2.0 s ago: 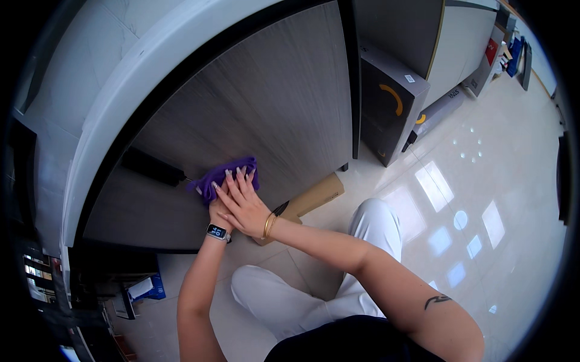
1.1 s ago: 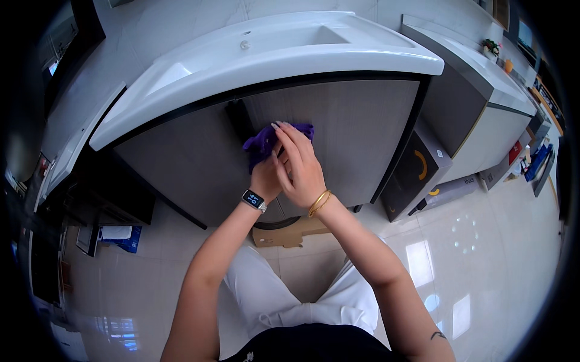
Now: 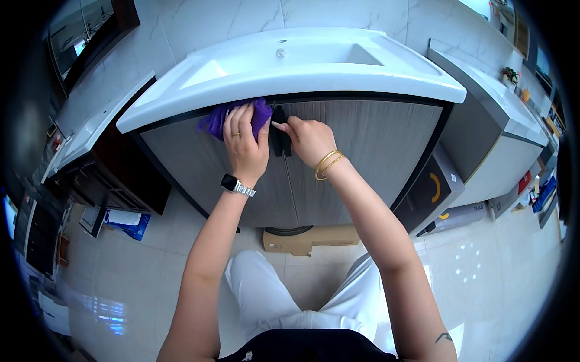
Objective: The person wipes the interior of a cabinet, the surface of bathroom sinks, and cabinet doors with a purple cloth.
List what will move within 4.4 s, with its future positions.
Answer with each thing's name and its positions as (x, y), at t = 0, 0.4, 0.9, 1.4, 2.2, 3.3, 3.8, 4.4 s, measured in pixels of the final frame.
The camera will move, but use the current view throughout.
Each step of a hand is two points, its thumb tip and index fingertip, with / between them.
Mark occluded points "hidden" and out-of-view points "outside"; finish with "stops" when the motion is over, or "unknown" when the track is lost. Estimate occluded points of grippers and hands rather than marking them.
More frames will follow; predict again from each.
purple cloth: (237, 119) (244, 120) (243, 117) (256, 122) (339, 119) (492, 233) (454, 172) (388, 190)
plain gray wood-grain cabinet door: (358, 158) (359, 159) (359, 160) (386, 189) (451, 225) (454, 211) (456, 217) (456, 217)
left hand: (269, 121)/(252, 103) (276, 129)/(257, 104) (263, 125)/(256, 105) (277, 138)/(268, 119) (349, 129)/(357, 108) (470, 274)/(500, 264) (460, 207)/(466, 172) (396, 191)/(385, 188)
right hand: (282, 125)/(294, 133) (287, 134)/(294, 133) (276, 147)/(292, 148) (337, 252)/(352, 250) (481, 287)/(486, 279) (459, 258)/(486, 251) (416, 238)/(434, 221) (391, 234)/(403, 216)

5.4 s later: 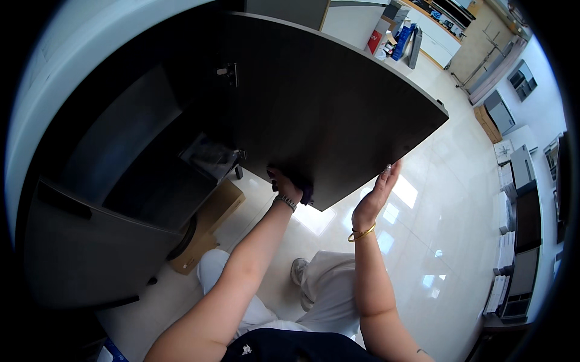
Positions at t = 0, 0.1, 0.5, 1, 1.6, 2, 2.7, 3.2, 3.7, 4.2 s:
purple cloth: (293, 184) (298, 177) (389, 135) (304, 190) (352, 167) (323, 203) (266, 164) (254, 176) (237, 208) (223, 197)
plain gray wood-grain cabinet door: (326, 113) (338, 119) (327, 116) (328, 114) (333, 119) (340, 122) (340, 118) (340, 116) (322, 125) (322, 125)
gray wood-grain cabinet door with blue-white sticker: (91, 253) (91, 253) (91, 253) (91, 253) (91, 253) (91, 253) (91, 253) (91, 253) (91, 253) (92, 241)
left hand: (269, 162)/(278, 161) (285, 160)/(284, 161) (400, 180)/(413, 156) (324, 190)/(300, 178) (377, 204)/(374, 173) (343, 216)/(321, 197) (270, 162)/(260, 144) (234, 176)/(237, 158) (206, 199)/(210, 181) (93, 182)/(91, 208)
right hand: (389, 172)/(400, 156) (397, 177)/(399, 160) (407, 183)/(396, 162) (403, 179)/(391, 163) (399, 175)/(384, 168) (386, 176)/(384, 171) (382, 179)/(385, 170) (389, 175)/(402, 166) (248, 200)/(237, 195) (233, 187)/(223, 182)

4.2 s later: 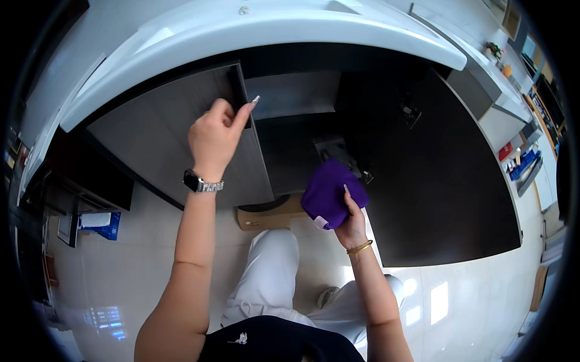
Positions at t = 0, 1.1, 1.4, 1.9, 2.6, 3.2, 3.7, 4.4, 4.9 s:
purple cloth: (333, 194) (175, 293) (178, 276) (103, 277) (114, 237) (183, 222) (126, 257) (175, 235) (210, 190)
gray wood-grain cabinet door with blue-white sticker: (186, 145) (128, 235) (113, 237) (119, 211) (117, 231) (117, 227) (117, 221) (176, 230) (176, 230)
left hand: (248, 105)/(229, 122) (108, 313)/(113, 304) (106, 295)/(98, 290) (119, 300)/(104, 291) (102, 319)/(93, 307) (99, 320)/(90, 306) (96, 318)/(88, 320) (177, 257)/(161, 241) (215, 206)/(209, 197)
right hand: (347, 192)/(339, 183) (181, 308)/(162, 287) (168, 285)/(168, 271) (114, 300)/(93, 289) (117, 263)/(104, 232) (175, 209)/(185, 211) (127, 283)/(115, 250) (160, 241)/(167, 234) (214, 177)/(206, 187)

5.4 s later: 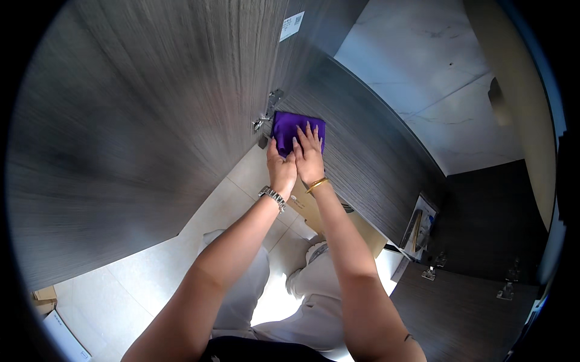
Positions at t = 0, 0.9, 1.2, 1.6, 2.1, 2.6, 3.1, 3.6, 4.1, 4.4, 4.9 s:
purple cloth: (298, 133) (343, 111) (395, 147) (404, 179) (307, 132) (377, 199) (371, 201) (291, 127) (393, 156) (409, 168) (344, 102)
left hand: (292, 147)/(275, 138) (358, 119)/(346, 98) (404, 157)/(404, 138) (408, 192)/(412, 173) (302, 149)/(302, 126) (374, 224)/(385, 200) (359, 221)/(372, 198) (287, 143)/(286, 122) (392, 168)/(395, 157) (407, 177)/(411, 162) (343, 109)/(344, 95)
right hand: (293, 142)/(295, 126) (323, 119)/(329, 98) (372, 149)/(382, 132) unknown

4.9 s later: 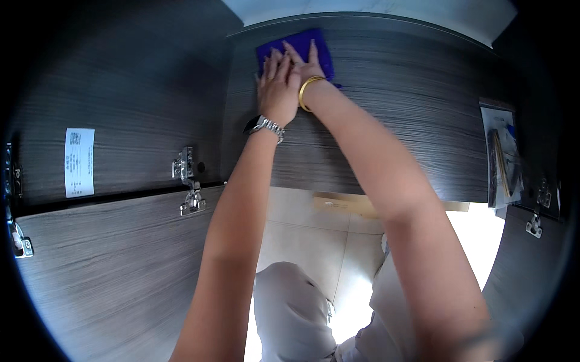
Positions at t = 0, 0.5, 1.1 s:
purple cloth: (295, 58) (263, 137) (384, 54)
left hand: (295, 70)/(286, 52) (272, 158)/(249, 138) (387, 77)/(389, 58)
right hand: (283, 92)/(267, 63) (257, 175)/(236, 154) (362, 88)/(356, 54)

